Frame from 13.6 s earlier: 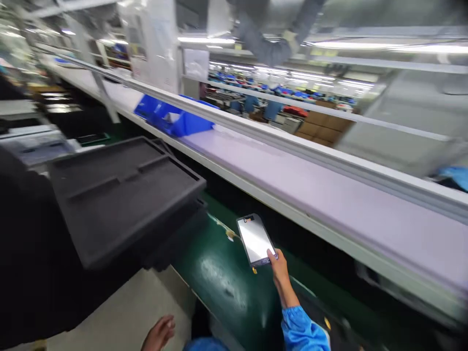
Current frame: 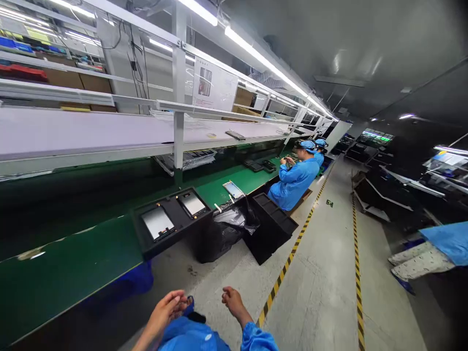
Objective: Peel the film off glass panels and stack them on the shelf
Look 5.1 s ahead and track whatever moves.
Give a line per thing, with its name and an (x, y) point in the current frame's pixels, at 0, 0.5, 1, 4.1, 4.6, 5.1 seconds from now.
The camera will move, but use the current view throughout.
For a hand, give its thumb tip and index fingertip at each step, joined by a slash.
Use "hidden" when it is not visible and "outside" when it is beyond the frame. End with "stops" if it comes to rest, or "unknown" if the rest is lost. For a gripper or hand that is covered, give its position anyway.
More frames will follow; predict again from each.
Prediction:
glass display panel: hidden hidden hidden (39, 281) (137, 230) (157, 212)
glass display panel: hidden hidden hidden hidden (201, 204) (191, 198)
right hand: (222, 292)/(220, 289) (229, 230)/(227, 230) (177, 201)/(172, 203) unknown

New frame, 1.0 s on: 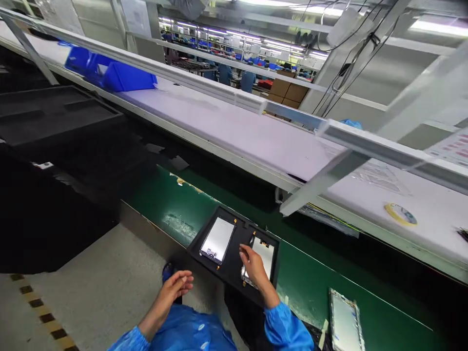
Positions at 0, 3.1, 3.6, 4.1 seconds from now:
glass display panel: hidden (138, 215) (188, 242) (219, 239)
glass display panel: hidden hidden (256, 301) (261, 264)
left hand: (189, 274)/(192, 274) (134, 217)/(145, 214) (188, 237)/(194, 226) (217, 234)/(216, 223)

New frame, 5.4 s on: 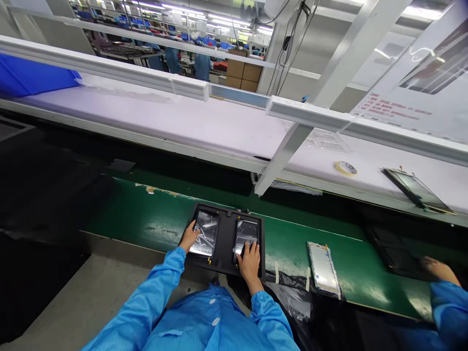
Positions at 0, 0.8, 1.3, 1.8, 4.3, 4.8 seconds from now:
glass display panel: hidden (210, 230) (186, 232) hidden hidden hidden
glass display panel: (121, 166) (121, 166) (121, 166) (121, 166) (121, 166) (133, 185)
black foam tray: (11, 132) (11, 132) (11, 132) outside hidden hidden
right hand: (240, 255)/(246, 243) (213, 245)/(214, 241) unknown

